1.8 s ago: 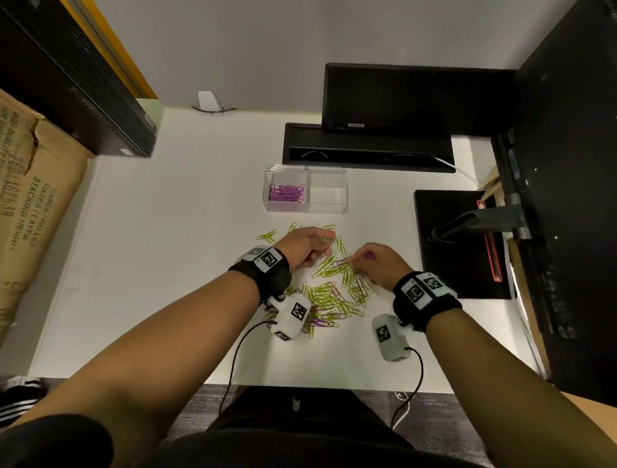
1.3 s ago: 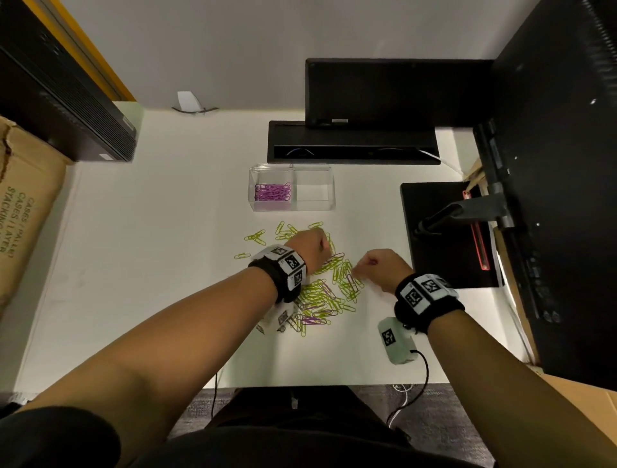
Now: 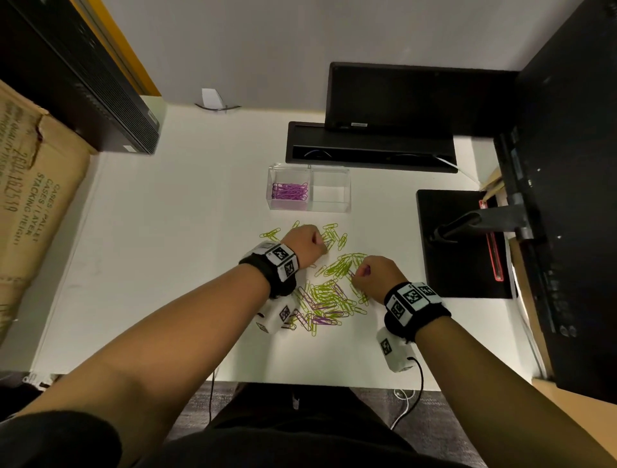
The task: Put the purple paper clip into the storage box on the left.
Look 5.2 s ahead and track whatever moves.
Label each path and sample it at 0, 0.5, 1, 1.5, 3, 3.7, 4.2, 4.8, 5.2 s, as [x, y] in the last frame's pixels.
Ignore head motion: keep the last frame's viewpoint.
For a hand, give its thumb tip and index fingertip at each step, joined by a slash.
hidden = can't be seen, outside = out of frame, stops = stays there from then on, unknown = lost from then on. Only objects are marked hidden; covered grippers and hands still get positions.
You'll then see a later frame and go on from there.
bunch of purple paper clips: [365, 271] [359, 280] [344, 276] hidden hidden [326, 267] [327, 275] [320, 280] [315, 284]
left hand: [324, 245]/[320, 246] [290, 254]/[302, 255] [284, 265]/[294, 269] [302, 292]/[304, 286] [308, 279]/[304, 278] [285, 185]/[295, 186] [300, 237]/[304, 236] [315, 288]/[316, 289] [282, 277]/[294, 279]
right hand: [360, 281]/[360, 282] [345, 263]/[348, 273] [342, 287]/[344, 289] [329, 241]/[330, 249] [322, 322]/[324, 313] [332, 279]/[323, 272] [331, 278]/[323, 272] [331, 301]/[337, 294] [328, 294]/[333, 294]

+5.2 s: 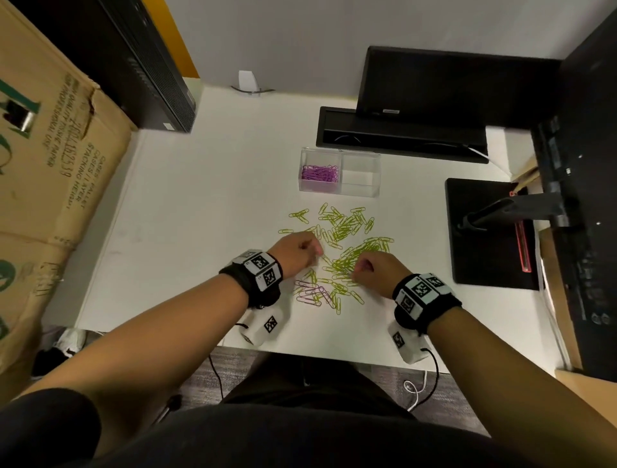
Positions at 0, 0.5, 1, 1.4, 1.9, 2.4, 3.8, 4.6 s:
purple paper clip: [307, 300] [307, 300] [307, 300] [307, 300] [307, 300] [331, 298] hidden hidden
bunch of purple paper clips: [342, 262] [336, 266] hidden hidden hidden [339, 275] [338, 173] hidden
left hand: [310, 255]/[322, 257] [306, 281]/[304, 278] [303, 261]/[297, 261] [291, 256]/[309, 254] [303, 267]/[305, 278] [317, 288]/[312, 280] [317, 262]/[311, 271] [317, 155]/[336, 152]
right hand: [354, 274]/[359, 274] [337, 266]/[326, 262] [326, 293]/[331, 289] [335, 263]/[337, 265] [310, 298]/[322, 294] [337, 280]/[339, 287] [342, 171]/[342, 179] [367, 200]/[356, 199]

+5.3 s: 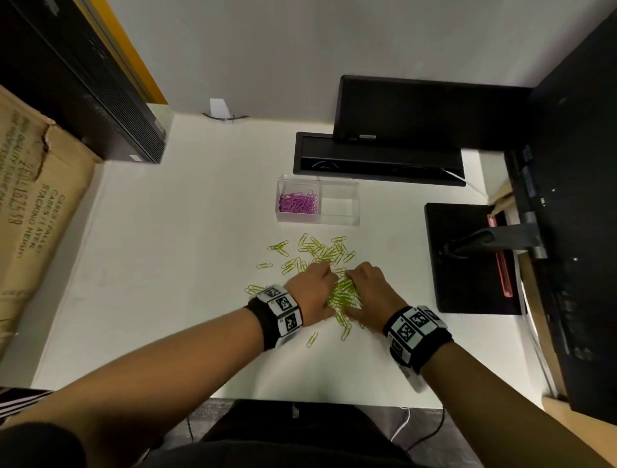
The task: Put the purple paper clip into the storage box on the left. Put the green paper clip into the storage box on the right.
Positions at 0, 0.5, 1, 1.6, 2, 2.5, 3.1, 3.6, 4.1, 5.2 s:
bunch of green paper clips: [347, 291] [340, 287] [341, 221] [335, 208] [335, 208] [335, 208] [335, 208] [335, 208] hidden hidden
bunch of green paper clips: [336, 295] [331, 286] [315, 274] [330, 191] [346, 195] hidden hidden hidden hidden hidden
bunch of green paper clips: hidden hidden hidden hidden [329, 257] [321, 270] [318, 276] [335, 234] [332, 205] hidden
left hand: [336, 309]/[334, 279] [324, 283]/[327, 280] [310, 272]/[317, 272] [334, 194]/[334, 193] [341, 197]/[346, 200] [310, 263]/[325, 237] [311, 278]/[314, 256] [309, 268]/[304, 262] [302, 272]/[310, 260] [340, 214]/[343, 216]
right hand: [342, 308]/[345, 273] [344, 283]/[343, 286] [349, 221]/[344, 221] [352, 197]/[342, 194] [336, 259]/[340, 232] [314, 294]/[322, 254] [325, 278]/[322, 273] [339, 238]/[336, 236] [342, 202]/[340, 198] [336, 288]/[338, 273]

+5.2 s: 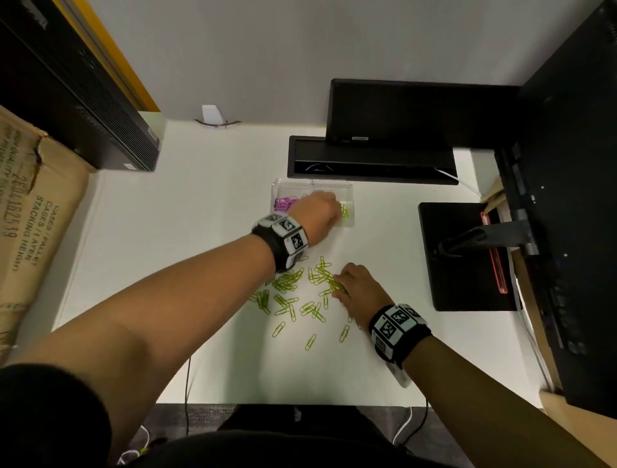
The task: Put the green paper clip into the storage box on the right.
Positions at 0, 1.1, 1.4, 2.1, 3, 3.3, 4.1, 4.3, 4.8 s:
bunch of green paper clips: [336, 285] [350, 221] [332, 197] hidden hidden hidden hidden hidden hidden
bunch of green paper clips: hidden [356, 307] [356, 307] [356, 307] [343, 297] [344, 295] [332, 193] [327, 206] hidden
left hand: [335, 216]/[337, 218] [305, 283]/[305, 273] [314, 250]/[312, 247] [321, 206]/[327, 198] [328, 302]/[332, 280] [328, 296]/[323, 289] [317, 273]/[317, 272] [314, 221]/[314, 225] [337, 208]/[333, 196]
right hand: [333, 289]/[334, 274] [351, 221]/[350, 231] [337, 195]/[337, 200] [362, 311]/[351, 270] [348, 299]/[346, 291] [349, 293]/[348, 295] [336, 195]/[337, 198] [335, 196]/[336, 196] [361, 306]/[360, 290]

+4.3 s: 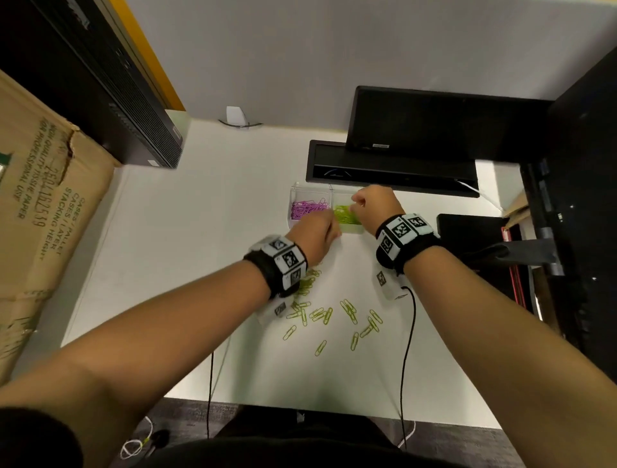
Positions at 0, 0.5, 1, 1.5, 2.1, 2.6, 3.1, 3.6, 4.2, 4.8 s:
bunch of green paper clips: [369, 323] [369, 323] [370, 326] hidden hidden hidden [379, 310] hidden hidden [346, 212]
left hand: [332, 227]/[332, 231] [355, 215]/[351, 203] [350, 314]/[356, 305] [324, 319]/[334, 308] [311, 272]/[329, 274] [332, 314]/[318, 298] [326, 313]/[317, 300] [315, 314]/[322, 304] [360, 213]/[355, 206] [306, 237]/[316, 236]
right hand: [354, 203]/[355, 203] [374, 315]/[373, 299] [365, 326]/[366, 314] [379, 345]/[366, 332] [384, 284]/[375, 282] [363, 300]/[366, 305] [374, 298]/[364, 303] [355, 339]/[356, 338] [389, 269]/[374, 268] [361, 200]/[349, 205]

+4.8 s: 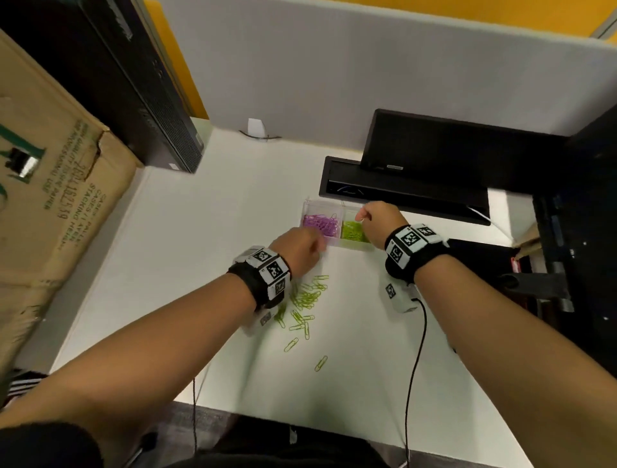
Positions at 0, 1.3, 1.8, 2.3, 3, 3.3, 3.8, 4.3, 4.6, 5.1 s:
bunch of green paper clips: [307, 296] [308, 293] [367, 226] [350, 230] hidden hidden hidden hidden hidden hidden
bunch of green paper clips: hidden [299, 293] [307, 292] [311, 293] [325, 255] [352, 230] [366, 234] hidden hidden hidden
left hand: [314, 250]/[323, 250] [292, 286]/[299, 281] [289, 288]/[299, 280] [296, 290]/[304, 279] [321, 256]/[324, 253] [344, 228]/[351, 228] [352, 233]/[367, 224] [286, 270]/[295, 263] [289, 306]/[291, 274] [282, 326]/[294, 284]
right hand: [370, 218]/[358, 222] [320, 291]/[319, 290] [366, 229]/[370, 233] [354, 244]/[350, 251] [340, 281]/[330, 279] [309, 302]/[313, 286] [340, 324]/[331, 326] [369, 243]/[358, 240] [356, 219]/[354, 232] [290, 321]/[296, 290]

